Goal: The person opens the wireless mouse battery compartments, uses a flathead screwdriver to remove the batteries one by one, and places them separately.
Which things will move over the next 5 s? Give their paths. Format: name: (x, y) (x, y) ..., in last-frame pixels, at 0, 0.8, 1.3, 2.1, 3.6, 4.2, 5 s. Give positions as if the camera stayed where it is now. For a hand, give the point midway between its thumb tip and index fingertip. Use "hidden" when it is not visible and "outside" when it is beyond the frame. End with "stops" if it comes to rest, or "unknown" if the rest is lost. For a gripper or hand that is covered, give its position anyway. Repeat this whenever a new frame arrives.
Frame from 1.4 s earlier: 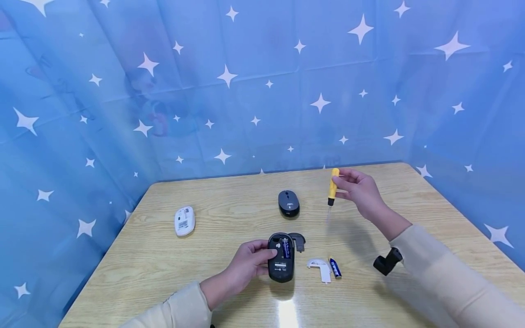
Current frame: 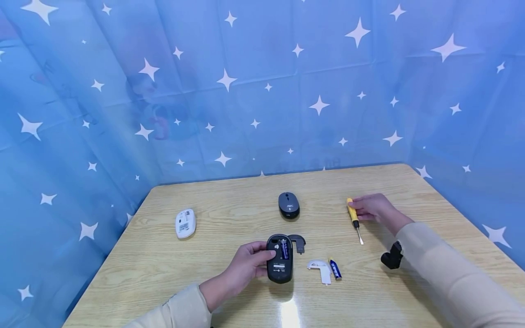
blue battery: (284, 249) (284, 249) (285, 249) (285, 248) (288, 254) (288, 253) (300, 220)
right hand: (357, 204) (356, 206) (356, 207) (341, 200) (293, 250) (294, 244) (304, 212)

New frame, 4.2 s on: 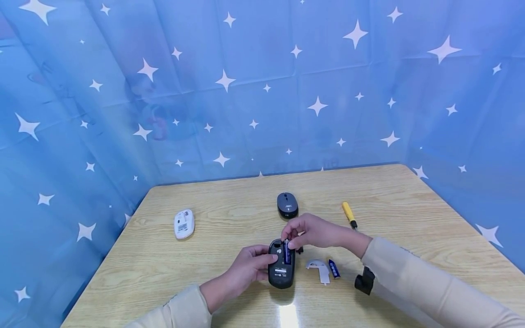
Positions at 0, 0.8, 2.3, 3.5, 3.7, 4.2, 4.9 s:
blue battery: (287, 252) (299, 220) (312, 230) stops
right hand: (293, 244) (303, 212) (317, 226) stops

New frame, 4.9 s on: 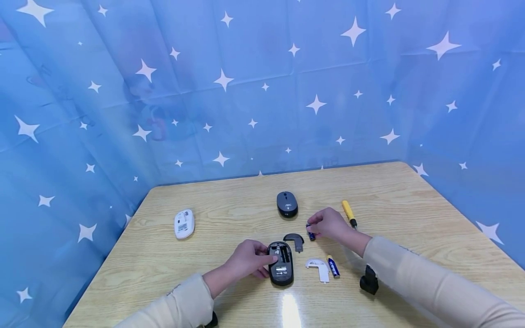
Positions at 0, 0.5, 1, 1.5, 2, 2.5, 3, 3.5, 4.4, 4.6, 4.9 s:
left hand: (281, 259) (280, 258) (275, 251) (271, 222) (281, 211) (288, 211) (291, 209) stops
right hand: (315, 228) (315, 227) (317, 223) (313, 202) (305, 198) (300, 203) stops

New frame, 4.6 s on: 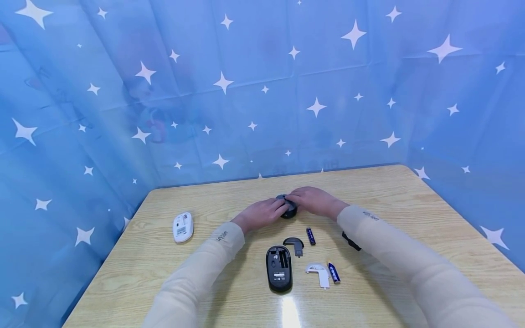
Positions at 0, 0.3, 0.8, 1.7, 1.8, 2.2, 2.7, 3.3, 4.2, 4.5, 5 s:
dark gray wireless mouse: (287, 206) (287, 206) (287, 204) (286, 209) (286, 212) (285, 218) (284, 231) (283, 239) (283, 243) stops
black curved battery cover: hidden hidden hidden hidden (286, 202) (285, 203) (283, 213) (282, 219) stops
left hand: (290, 209) (290, 210) (287, 207) (285, 204) (284, 203) (282, 205) (286, 220) (286, 231) (287, 235) stops
right hand: (298, 205) (299, 204) (300, 203) (300, 205) (299, 206) (299, 210) (299, 222) (298, 230) (287, 225) stops

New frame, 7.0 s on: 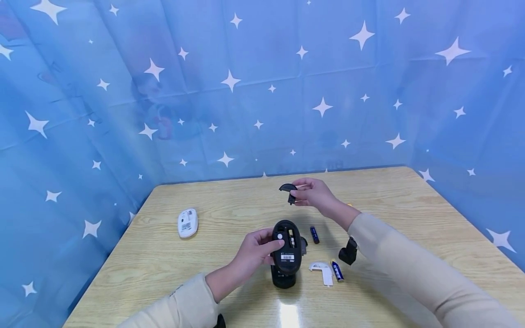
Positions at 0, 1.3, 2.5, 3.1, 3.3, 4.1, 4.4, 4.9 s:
black curved battery cover: (290, 190) (297, 204) (295, 209) stops
right hand: (299, 188) (305, 204) (304, 209) (304, 209) (304, 209) (314, 202) (327, 198) (352, 195)

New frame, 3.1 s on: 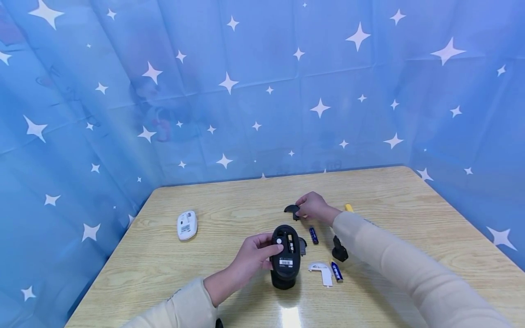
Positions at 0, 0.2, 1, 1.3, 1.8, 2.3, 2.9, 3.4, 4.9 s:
yellow-handled screwdriver: (349, 209) (349, 209) (349, 209) (349, 209) (349, 209) (349, 209) (361, 226) (361, 226) (351, 207)
right hand: (303, 210) (303, 210) (312, 203) (325, 198) (351, 195) (358, 203) (356, 208) (353, 210) (337, 185)

